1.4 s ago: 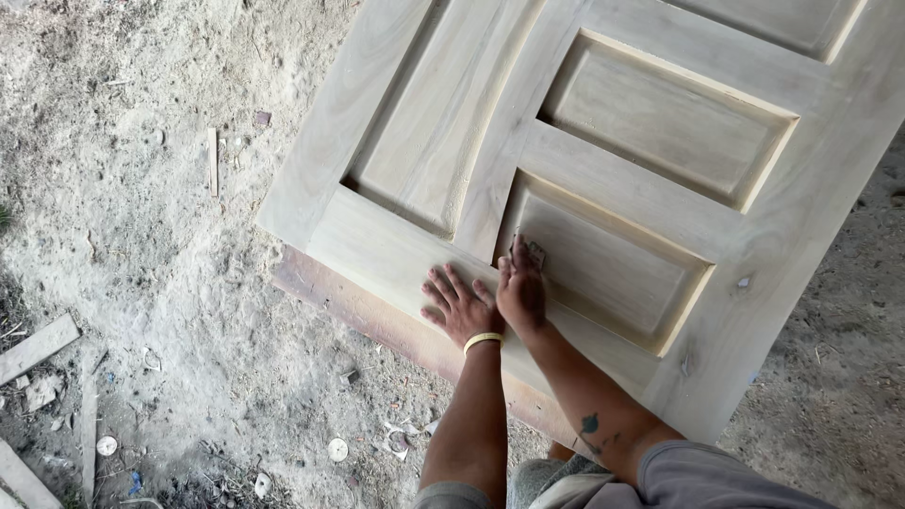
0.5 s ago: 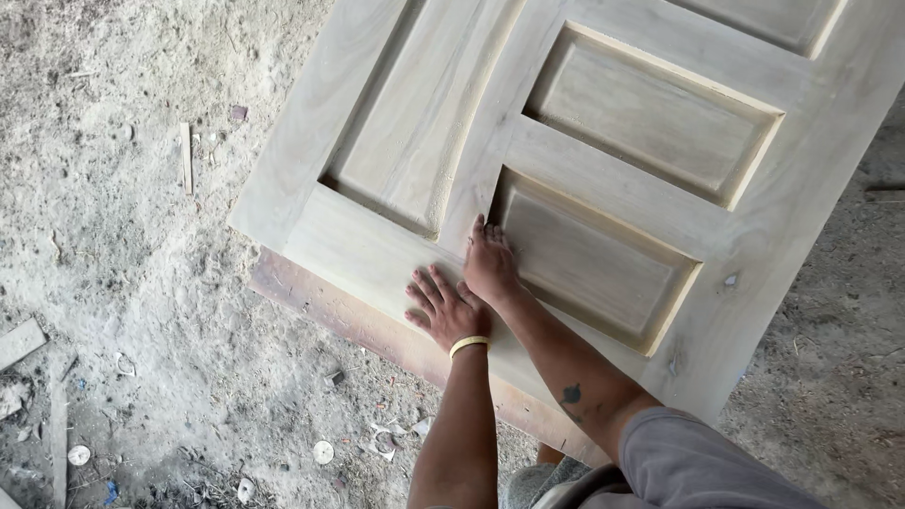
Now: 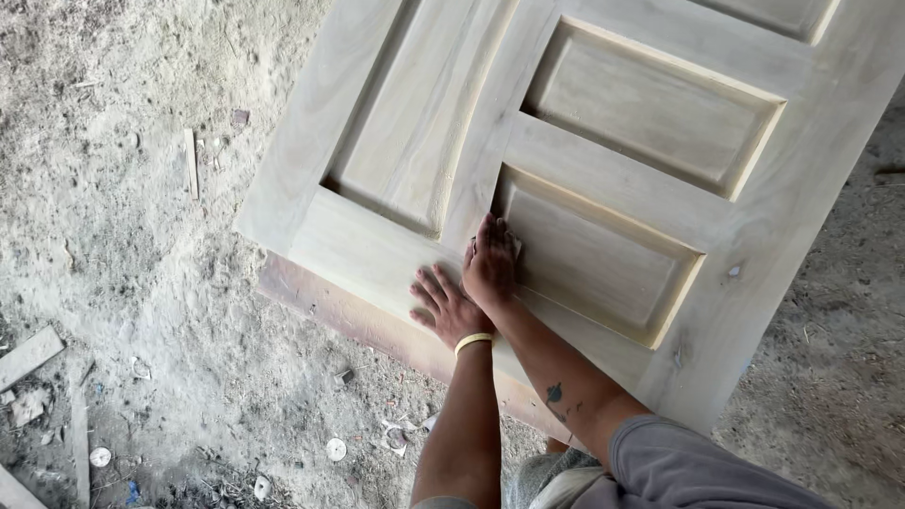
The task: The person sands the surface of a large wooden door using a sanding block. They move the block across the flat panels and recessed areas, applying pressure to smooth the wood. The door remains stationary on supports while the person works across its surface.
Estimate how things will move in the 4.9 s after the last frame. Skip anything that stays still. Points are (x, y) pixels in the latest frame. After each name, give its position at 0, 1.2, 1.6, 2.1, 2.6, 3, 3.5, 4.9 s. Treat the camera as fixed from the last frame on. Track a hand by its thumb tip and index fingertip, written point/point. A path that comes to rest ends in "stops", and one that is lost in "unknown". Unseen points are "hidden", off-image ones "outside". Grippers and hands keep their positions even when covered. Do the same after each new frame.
folded reddish sandpaper: (506, 243) (546, 295) (678, 284) (684, 285) (642, 274) (522, 257) (525, 269) (506, 244)
left hand: (475, 295)/(434, 276) (486, 298)/(470, 265) (514, 312)/(509, 291) (516, 312)/(505, 289) (450, 264)/(409, 231) (445, 277)/(392, 236) (418, 255)/(381, 235) (413, 254)/(377, 232)
right hand: (471, 259)/(487, 231) (539, 296)/(537, 274) (634, 284)/(663, 263) (644, 286)/(672, 267) (647, 312)/(636, 288) (510, 294)/(496, 271) (517, 297)/(501, 279) (485, 258)/(494, 233)

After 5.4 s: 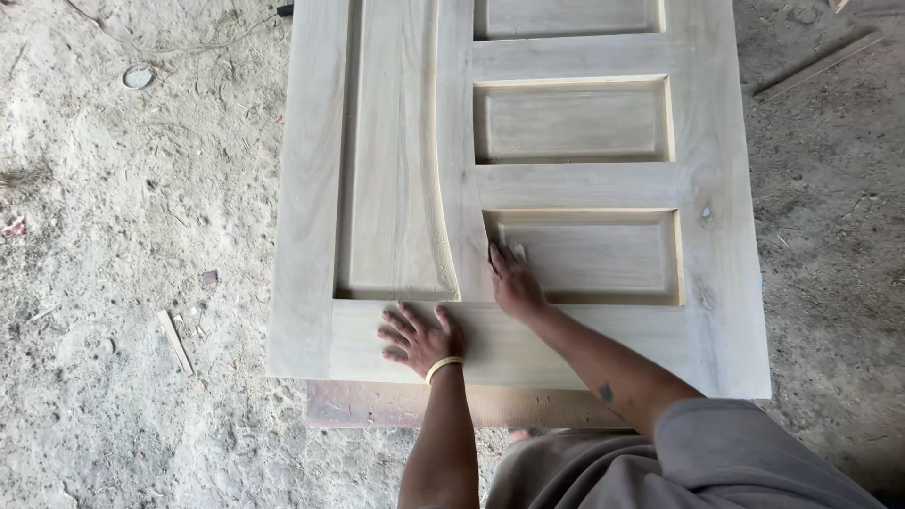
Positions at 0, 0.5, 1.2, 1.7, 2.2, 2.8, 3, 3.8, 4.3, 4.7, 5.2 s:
folded reddish sandpaper: (511, 254) (521, 286) (587, 285) (699, 316) (676, 323) (580, 302) (559, 307) (536, 289) (597, 284) (630, 286) (608, 288)
left hand: (439, 309)/(396, 304) (443, 310)/(399, 305) (434, 310)/(392, 308) (510, 329)/(472, 304) (621, 337)/(595, 318) (524, 325)/(516, 308) (520, 312)/(515, 305) (422, 304)/(413, 283) (438, 288)/(427, 273) (465, 296)/(452, 286) (519, 325)/(506, 304)
right hand: (493, 279)/(496, 254) (494, 285)/(501, 256) (583, 298)/(581, 291) (702, 329)/(708, 319) (685, 348)/(680, 335) (603, 314)/(602, 308) (578, 324)/(580, 313) (503, 311)/(500, 312) (571, 304)/(564, 301) (623, 294)/(632, 292) (605, 297)/(610, 301)

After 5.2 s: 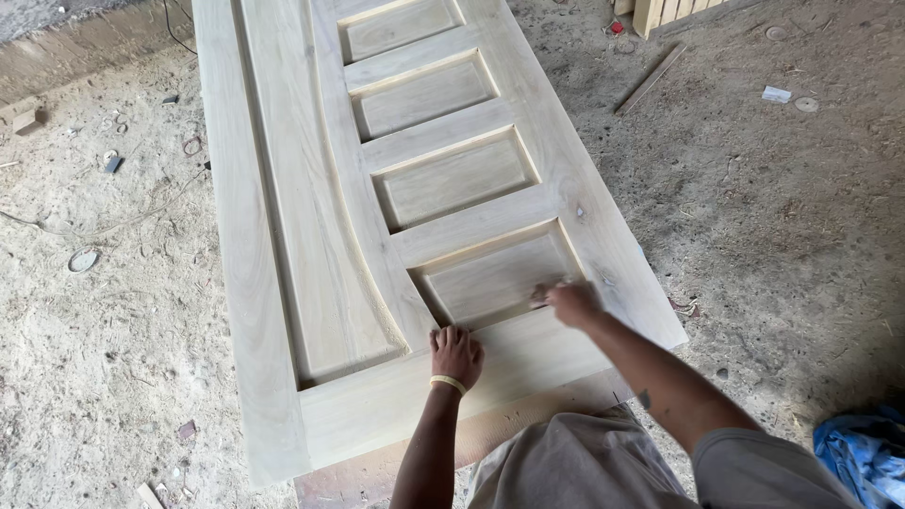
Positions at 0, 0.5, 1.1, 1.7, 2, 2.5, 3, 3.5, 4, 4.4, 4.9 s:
folded reddish sandpaper: (547, 294) (534, 296) (502, 301) (492, 299) (550, 294) (562, 292) (567, 294) (534, 278) (588, 275) (586, 279) (584, 261)
left hand: (479, 348)/(463, 333) (492, 333)/(477, 327) (417, 362)/(386, 342) (422, 364)/(395, 341) (421, 367)/(396, 346) (422, 365)/(395, 344) (419, 367)/(393, 347) (461, 352)/(441, 320) (491, 347)/(478, 341) (491, 357)/(475, 352) (525, 341)/(514, 336)
right hand: (547, 302)/(553, 305) (541, 310)/(540, 309) (515, 316)/(504, 314) (474, 330)/(481, 331) (544, 304)/(542, 309) (549, 300)/(553, 301) (555, 300)/(556, 303) (525, 282)/(531, 281) (572, 297)/(570, 278) (570, 305)/(572, 286) (567, 287)/(569, 268)

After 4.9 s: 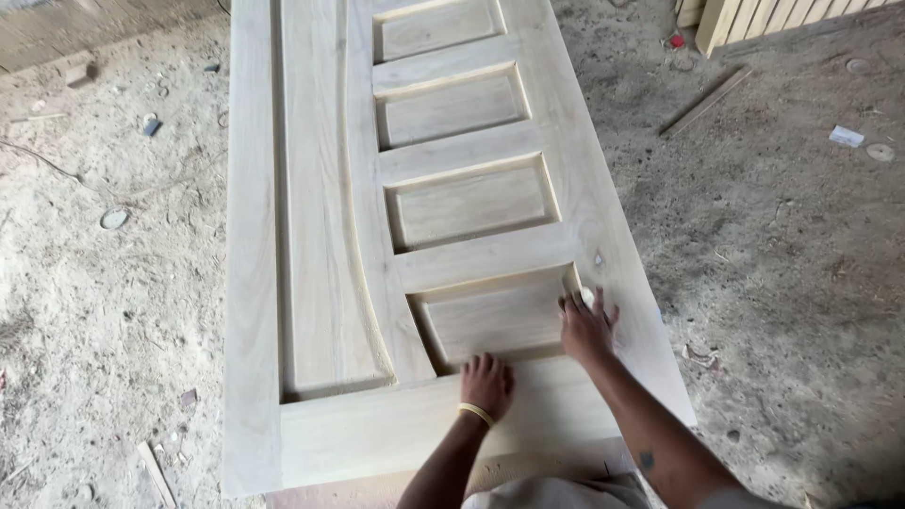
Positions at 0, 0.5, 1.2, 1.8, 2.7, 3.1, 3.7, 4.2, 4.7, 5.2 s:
folded reddish sandpaper: (584, 298) (586, 320) (538, 320) (547, 288) (497, 291) (482, 279) (540, 269) (578, 299) (569, 277) (560, 254)
left hand: (508, 378)/(498, 371) (511, 396)/(500, 385) (406, 377)/(392, 359) (355, 385)/(331, 360) (354, 382)/(331, 357) (355, 380)/(332, 355) (354, 379)/(331, 356) (456, 319)/(443, 289) (521, 324)/(515, 288) (500, 314)/(499, 307)
right hand: (562, 324)/(567, 303) (574, 337)/(566, 313) (535, 338)/(525, 328) (523, 301)/(538, 278) (501, 303)/(484, 290) (489, 300)/(470, 284) (529, 281)/(522, 264) (577, 325)/(575, 300) (549, 291)/(552, 274) (555, 270)/(557, 258)

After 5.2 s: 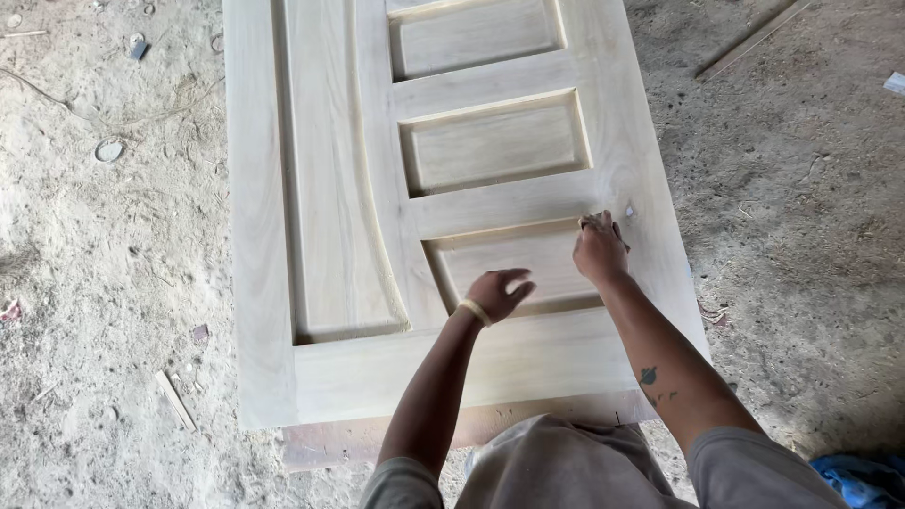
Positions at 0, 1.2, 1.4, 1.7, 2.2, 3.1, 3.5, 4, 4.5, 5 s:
folded reddish sandpaper: (594, 223) (483, 261) (539, 267) (515, 265) (452, 244) (597, 221) (589, 230) (521, 255) (564, 255) (588, 218)
left hand: (529, 288)/(527, 278) (388, 304)/(362, 282) (383, 303)/(357, 281) (374, 282)/(363, 255) (365, 262)/(351, 229) (365, 270)/(351, 236) stops
right hand: (587, 241)/(590, 227) (484, 247)/(498, 247) (540, 250)/(562, 252) (493, 276)/(510, 279) (444, 239)/(471, 233) (570, 213)/(600, 218) (571, 220)/(604, 230) (520, 244)/(530, 238) (543, 236)/(563, 237) (566, 208)/(598, 218)

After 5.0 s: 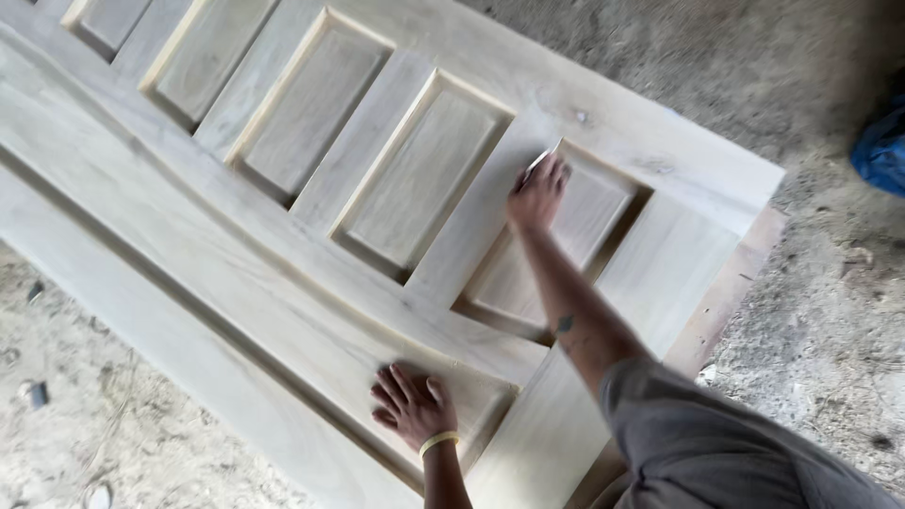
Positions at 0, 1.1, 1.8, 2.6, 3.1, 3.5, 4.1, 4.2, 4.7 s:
folded reddish sandpaper: (544, 167) (501, 336) (551, 385) (552, 383) (593, 345) (634, 188) (621, 206) (590, 164) (568, 153)
left hand: (428, 388)/(385, 375) (495, 341)/(477, 325) (547, 393)/(515, 372) (550, 387)/(515, 369) (591, 360)/(566, 330) (609, 345)/(553, 328) (627, 238)/(597, 226) (629, 260)/(567, 261) (626, 279)/(570, 277)
right hand: (520, 177)/(551, 160) (496, 323)/(492, 319) (488, 329)/(484, 285) (602, 208)/(597, 169) (614, 353)/(593, 330) (651, 198)/(643, 188) (632, 195)/(626, 194) (612, 166)/(610, 171) (606, 154)/(611, 152)

